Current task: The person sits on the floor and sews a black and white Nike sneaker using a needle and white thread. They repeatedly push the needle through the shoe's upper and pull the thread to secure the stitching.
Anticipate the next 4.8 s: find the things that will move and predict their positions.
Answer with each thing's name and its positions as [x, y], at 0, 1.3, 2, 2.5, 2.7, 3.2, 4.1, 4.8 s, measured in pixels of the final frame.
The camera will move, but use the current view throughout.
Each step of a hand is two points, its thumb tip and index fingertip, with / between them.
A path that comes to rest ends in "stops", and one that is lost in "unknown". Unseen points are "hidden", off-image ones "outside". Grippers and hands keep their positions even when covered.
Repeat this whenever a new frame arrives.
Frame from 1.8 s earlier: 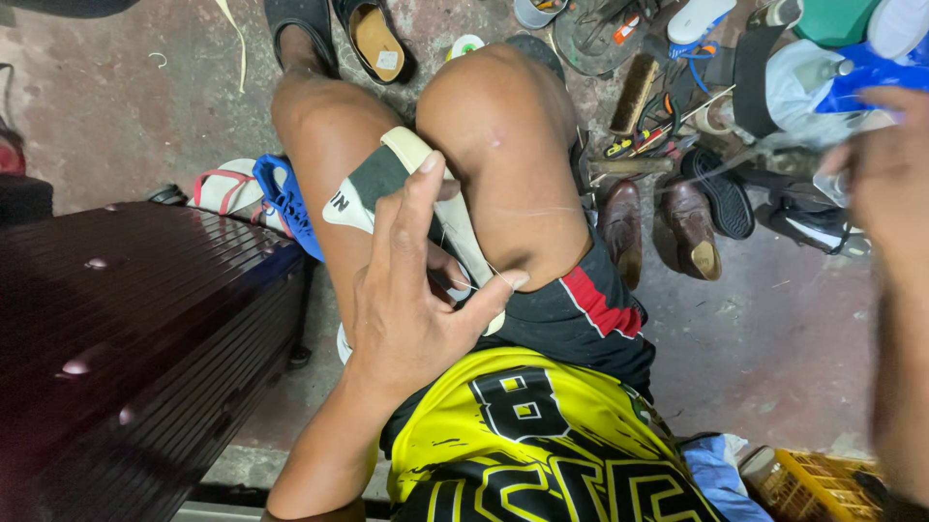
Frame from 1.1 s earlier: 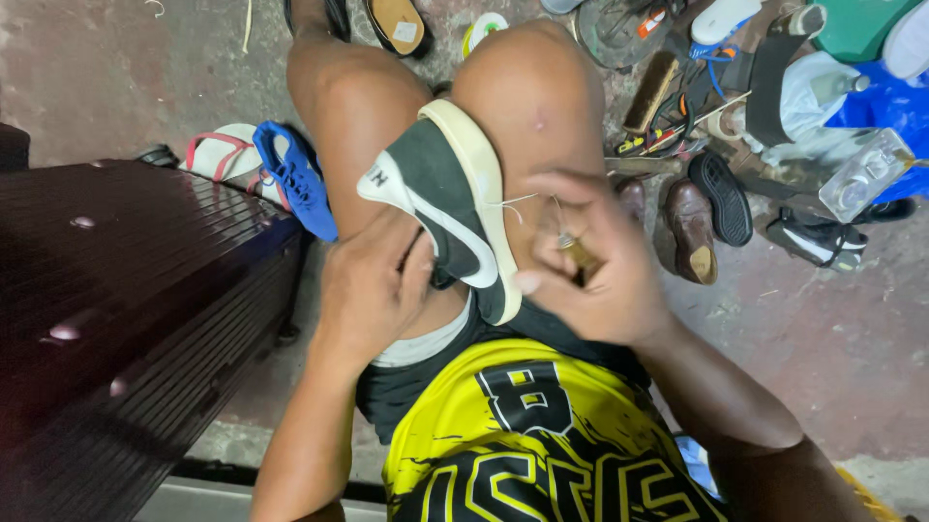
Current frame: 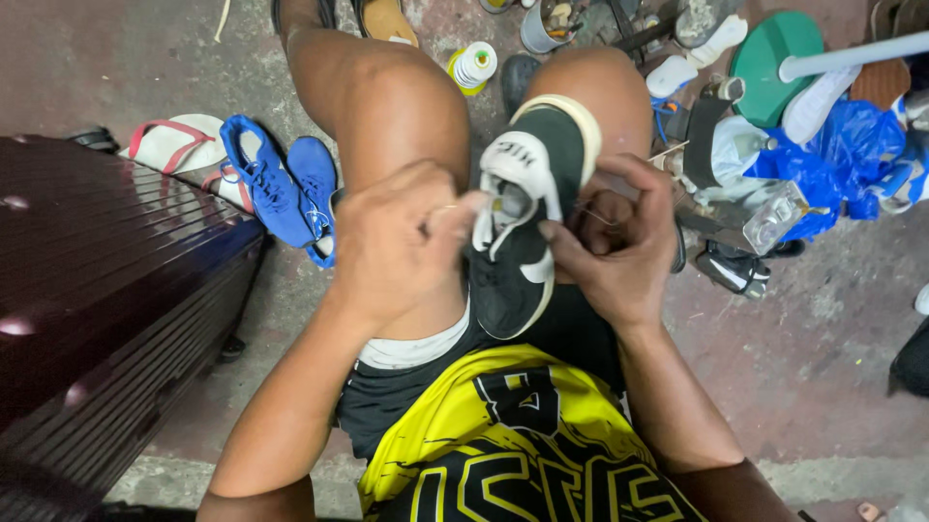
black and white Nike sneaker: [525, 210] [496, 191] [492, 197] [493, 201] [493, 199] [488, 199] stops
wooden-handled stitching needle: [610, 229] [571, 204] [572, 200] [640, 214] [680, 199] [630, 162] [703, 195] [602, 221]
white thread: [462, 207] [382, 186] [612, 182] [552, 210] [575, 203] [535, 207] [591, 163] [595, 167]
left hand: [477, 206]/[433, 230] [291, 163]/[264, 151] [463, 212]/[443, 235] [468, 219]/[462, 202] [478, 209]/[470, 197] [460, 209]/[447, 217] [307, 171]/[310, 161] [500, 208]/[481, 234]
right hand: [545, 229]/[604, 169] [512, 224]/[559, 132] [508, 229]/[568, 156] [593, 205]/[604, 212] [659, 186]/[648, 203] [618, 156]/[616, 189] [748, 147]/[695, 152] [582, 209]/[570, 182]

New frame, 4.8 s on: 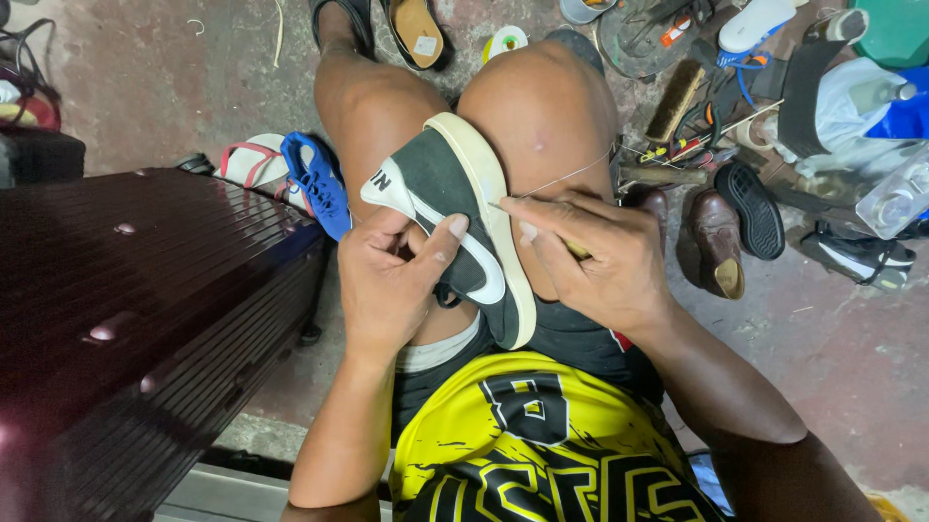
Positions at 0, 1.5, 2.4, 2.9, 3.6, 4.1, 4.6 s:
black and white Nike sneaker: [456, 220] [450, 202] [463, 220] [463, 238] [472, 224] [468, 230] [449, 233]
wooden-handled stitching needle: [555, 235] [499, 189] hidden hidden hidden [553, 194] [509, 202]
white thread: [566, 175] [566, 175] hidden hidden hidden [418, 241] [357, 240]
left hand: [458, 224]/[438, 251] [463, 217]/[428, 259] [462, 210]/[440, 249] [459, 223]/[438, 258] [472, 220]/[449, 232] [399, 254]/[398, 251] [404, 232]/[414, 227]
right hand: [535, 222]/[514, 197] [557, 229]/[517, 191] [511, 200]/[514, 183] [529, 224]/[507, 202] [503, 201]/[518, 186] [514, 206]/[527, 195] [504, 219]/[512, 198]

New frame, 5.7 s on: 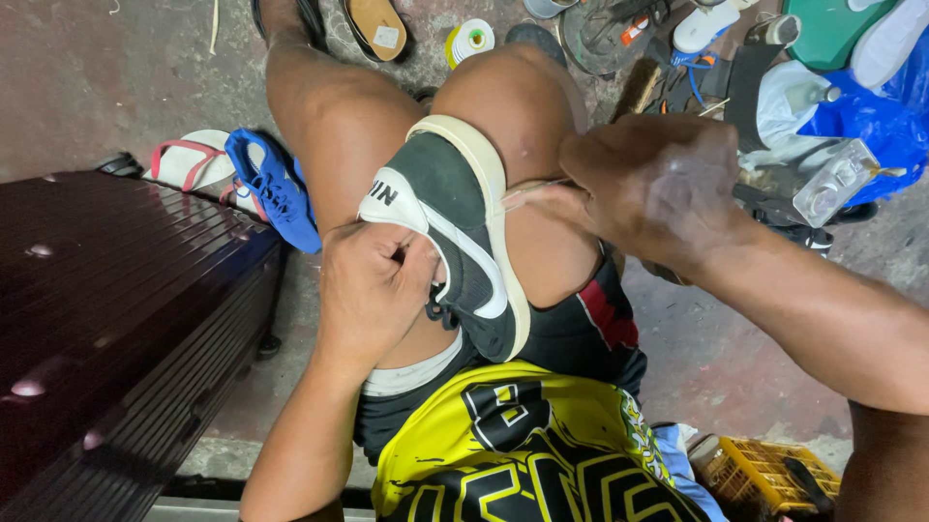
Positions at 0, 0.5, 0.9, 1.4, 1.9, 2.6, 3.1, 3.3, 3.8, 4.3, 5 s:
black and white Nike sneaker: [453, 232] [478, 231] [478, 231] [478, 231] [478, 231] [478, 231] [479, 248] [468, 252] [465, 257] [453, 247] [446, 242]
wooden-handled stitching needle: [559, 181] [613, 204] [582, 240] [584, 224] [562, 242] [670, 234] hidden hidden hidden [553, 260] [526, 234]
white thread: [525, 190] [543, 221] [568, 203] [556, 218] [470, 235] [549, 236] [564, 177] [608, 200] [529, 226] [516, 225] [327, 246]
left hand: [426, 236]/[425, 257] [419, 286]/[401, 272] [576, 260]/[581, 242] [543, 271]/[556, 254] [464, 248]/[454, 195] [509, 265]/[457, 163] [539, 294]/[472, 172] [534, 292]/[473, 163] [534, 281]/[451, 149] [426, 265]/[422, 250] [234, 232]/[225, 291]
right hand: [526, 205]/[591, 177] [611, 210]/[657, 209] [594, 252]/[658, 254] [592, 248]/[632, 251] [524, 254]/[536, 239] [579, 246]/[602, 254] [675, 124]/[695, 129] [841, 125]/[848, 123] [607, 232]/[598, 193] [498, 295]/[513, 202] [463, 249]/[490, 175]

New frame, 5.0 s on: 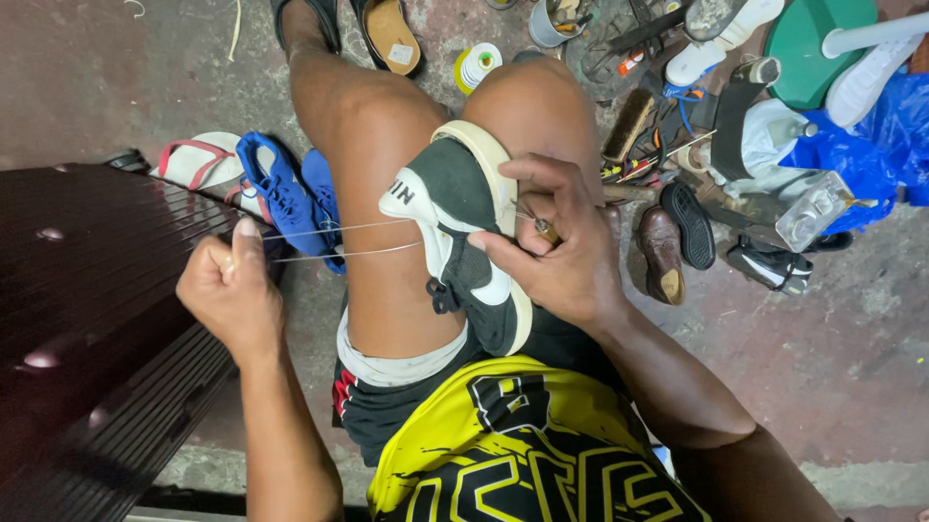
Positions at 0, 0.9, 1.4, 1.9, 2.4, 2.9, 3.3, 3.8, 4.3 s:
black and white Nike sneaker: [467, 229] [474, 228] [472, 229] [468, 230] [463, 214] [468, 256] [477, 326] [504, 309] [504, 301]
wooden-handled stitching needle: [541, 226] [547, 220] [650, 205] [580, 182] [607, 160] [583, 245] [601, 253] hidden hidden
white thread: [341, 239] [410, 269] [566, 220] [513, 222] [515, 221] [521, 223] [541, 230] [646, 199] [653, 202]
left hand: [252, 220]/[240, 278] [434, 232]/[414, 261] [444, 251]/[434, 237] [439, 241]/[402, 258] [430, 240]/[408, 248] [475, 256]/[459, 242] [465, 285]/[481, 263] [453, 252]/[469, 250] [354, 287]/[374, 265]
right hand: [480, 240]/[510, 169] [487, 256]/[540, 189] [640, 207]/[624, 219] [565, 194]/[569, 210] [588, 151]/[587, 191] [579, 208]/[565, 225] [569, 248]/[558, 199] [559, 260]/[547, 179] [556, 249]/[541, 173]

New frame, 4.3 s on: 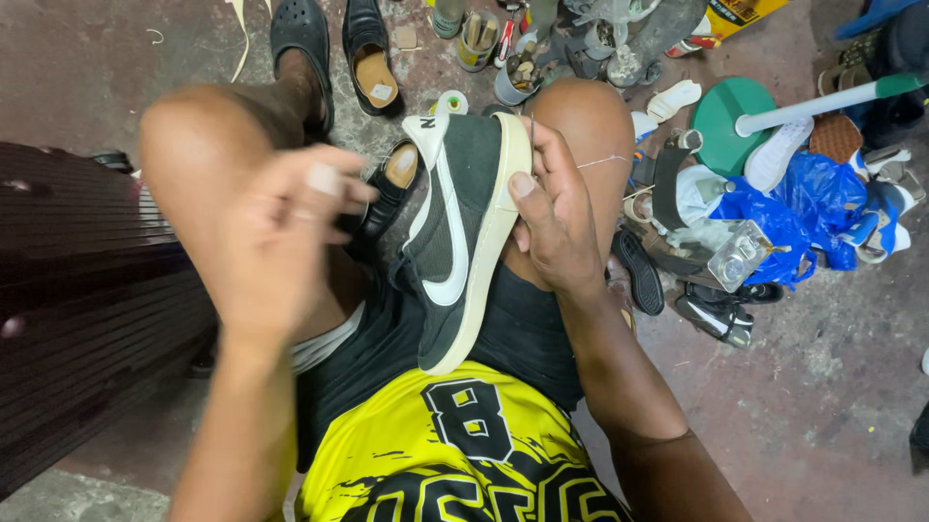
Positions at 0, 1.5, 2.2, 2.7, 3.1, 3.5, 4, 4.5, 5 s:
black and white Nike sneaker: [464, 232] [446, 177] [444, 167] [441, 165] [439, 154] [441, 156] [458, 152] [468, 188] [457, 185]
wooden-handled stitching needle: hidden [498, 171] [490, 156] [484, 172] [479, 161] [477, 154] [510, 172] [553, 187] [506, 181]
white thread: [601, 161] [541, 136] [541, 136] [541, 136] [541, 136] [541, 136] [572, 119] [396, 172] [546, 155]
left hand: [323, 183]/[346, 173] [453, 181]/[452, 178] [455, 182]/[438, 203] [445, 196]/[438, 200] [447, 189]/[442, 191] [450, 182]/[437, 197] [422, 166]/[429, 149] [307, 151]/[338, 187] [431, 190]/[432, 196]
right hand: [516, 174]/[507, 123] [527, 195]/[507, 160] [529, 191]/[504, 153] [528, 197]/[499, 169] [515, 181]/[499, 159] [499, 172]/[497, 154] [510, 179]/[519, 168] [526, 189]/[529, 177] [515, 194]/[521, 175]

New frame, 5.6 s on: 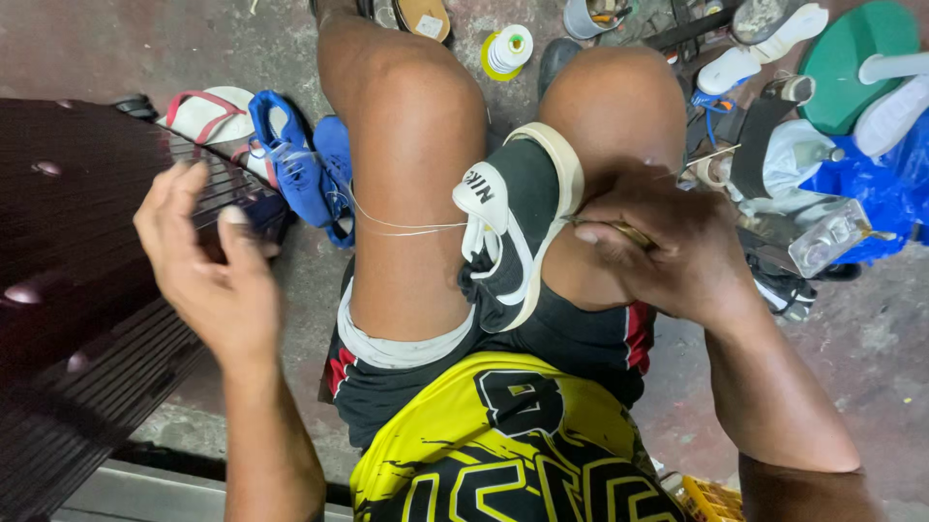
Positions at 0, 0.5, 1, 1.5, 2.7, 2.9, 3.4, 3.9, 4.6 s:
black and white Nike sneaker: [518, 222] [519, 222] [503, 220] [498, 213] [493, 218] [496, 199] stops
wooden-handled stitching needle: [621, 229] [622, 231] [575, 220] [565, 213] [642, 205] [617, 230] [603, 240] [617, 217] [585, 215]
white thread: [399, 228] [440, 249] [392, 222] [390, 206] [586, 201] [571, 214] [603, 197] [602, 210] [559, 217]
left hand: [238, 203]/[211, 175] [420, 251]/[403, 252] [465, 227]/[465, 231] [475, 226]/[470, 236] [444, 226]/[443, 213] [507, 265]/[495, 249] [594, 253]/[596, 245] [593, 263]/[592, 248] [533, 232]/[536, 211]
right hand: [580, 233]/[593, 216] [583, 227]/[594, 212] [567, 228]/[584, 215] [568, 229]/[584, 214] [625, 218]/[688, 217] [611, 232]/[669, 233] [611, 259]/[673, 267] [641, 255]/[650, 232] [556, 219]/[571, 204]

